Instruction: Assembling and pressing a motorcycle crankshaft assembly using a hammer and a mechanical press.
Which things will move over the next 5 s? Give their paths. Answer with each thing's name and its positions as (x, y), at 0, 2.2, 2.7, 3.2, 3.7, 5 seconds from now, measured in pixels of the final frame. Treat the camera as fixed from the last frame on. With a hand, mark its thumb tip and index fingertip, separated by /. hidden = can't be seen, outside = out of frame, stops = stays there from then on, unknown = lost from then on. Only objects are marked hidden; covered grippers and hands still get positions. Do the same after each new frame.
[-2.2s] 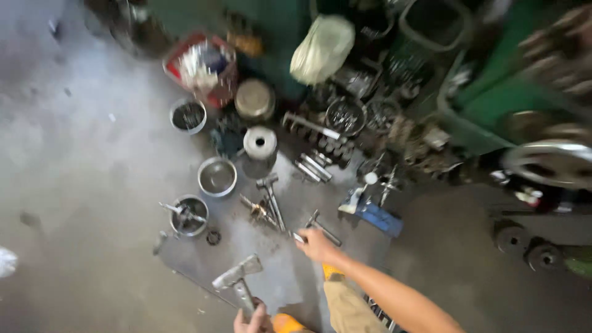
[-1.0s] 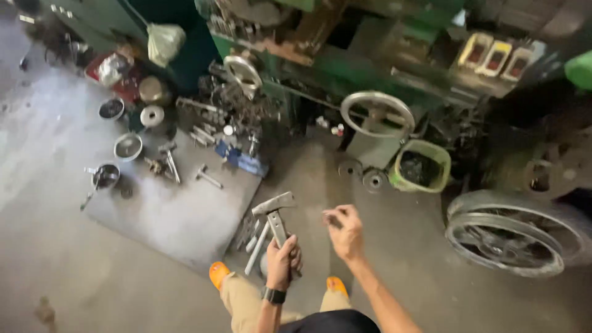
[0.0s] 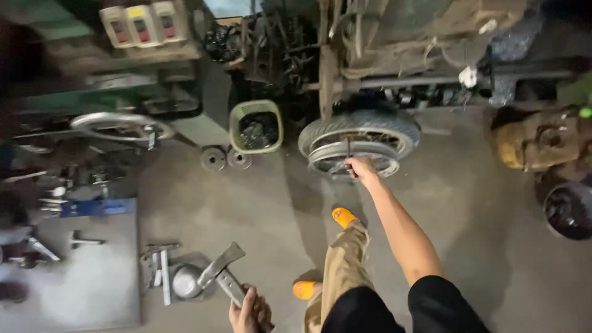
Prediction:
steel hammer: (228, 279) outside outside outside outside outside
right hand: (344, 159)/(346, 165) outside outside outside outside outside

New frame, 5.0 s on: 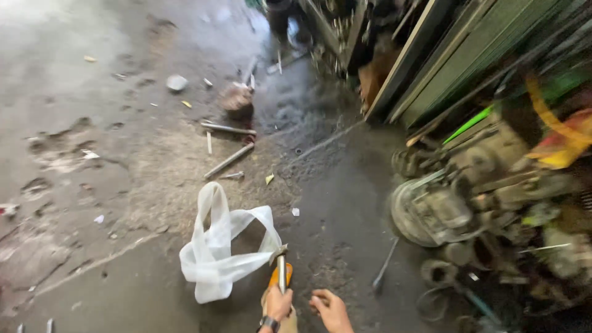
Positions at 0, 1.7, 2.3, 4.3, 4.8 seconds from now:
left hand: (290, 285)/(284, 283) outside outside outside outside
right hand: (315, 298)/(313, 295) outside outside unknown

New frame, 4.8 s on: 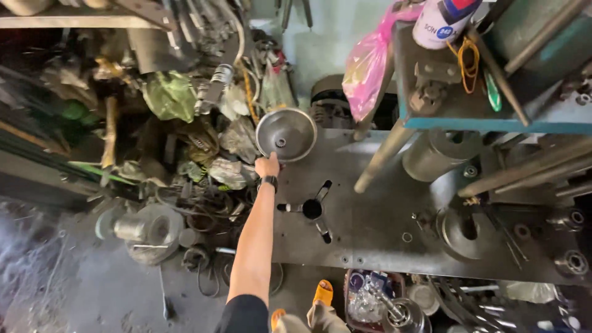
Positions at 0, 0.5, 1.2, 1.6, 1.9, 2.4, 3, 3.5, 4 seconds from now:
crankshaft with connecting rod: hidden hidden (310, 243) (299, 243) (293, 247) (289, 247) (292, 256) (289, 248) (306, 214)
curved black press lever: hidden hidden hidden (475, 317) (475, 317) (475, 317) (494, 319) (473, 324) (469, 320)
left hand: (272, 151)/(267, 160) (295, 208)/(300, 213) (321, 234)/(323, 227) (333, 241)/(330, 233) (333, 243)/(329, 234) (329, 242)/(326, 232) (331, 243)/(329, 233) (319, 229)/(316, 223) (328, 205)/(328, 200)

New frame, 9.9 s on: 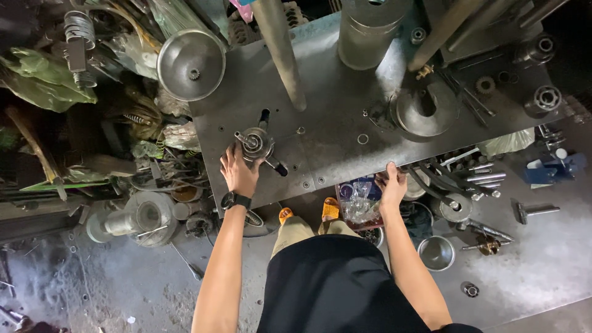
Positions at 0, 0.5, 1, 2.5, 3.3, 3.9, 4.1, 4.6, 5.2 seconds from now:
left hand: (263, 159)/(237, 142) (262, 159)/(236, 141) (263, 158)/(237, 141) (262, 159)/(235, 141) (260, 160)/(236, 142) (258, 160)/(225, 149) (261, 187)/(247, 179) (311, 208)/(307, 197) (346, 210)/(342, 198)
right hand: (391, 165)/(392, 167) (391, 164)/(393, 165) (391, 164)/(391, 166) (391, 163)/(392, 164) (391, 163)/(392, 163) (389, 163)/(391, 163) (390, 164)/(392, 164) (402, 176)/(409, 179) (439, 204)/(444, 211)

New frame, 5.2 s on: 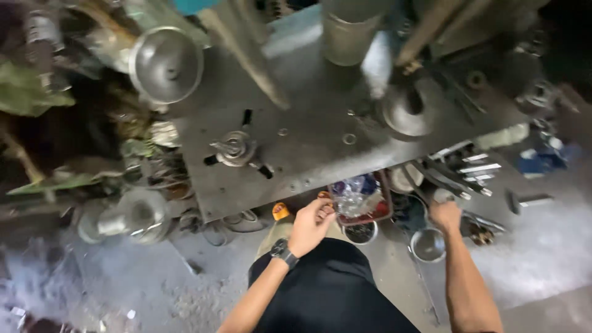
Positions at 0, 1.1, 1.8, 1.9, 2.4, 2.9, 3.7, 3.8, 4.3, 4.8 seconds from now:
crankshaft with connecting rod: (236, 148) (236, 148) (236, 148) (236, 148) (236, 148) (236, 148) (236, 148) (236, 148) (231, 152) (193, 160)
left hand: (334, 215)/(331, 203) (328, 213)/(325, 201) (324, 206)/(322, 196) (328, 204)/(325, 194) (338, 206)/(336, 196) (339, 209)/(339, 200) (330, 209)/(327, 199) (318, 207)/(315, 198) (246, 154)/(225, 139) (215, 153)/(205, 142)
right hand: (432, 200)/(437, 207) (433, 176)/(430, 180) (431, 188)/(434, 188) (425, 181)/(418, 181) (407, 159)/(407, 158) (407, 157)/(407, 156) (405, 159)/(405, 158) (404, 160)/(403, 159) (403, 161)/(399, 163) (352, 193)/(349, 193)

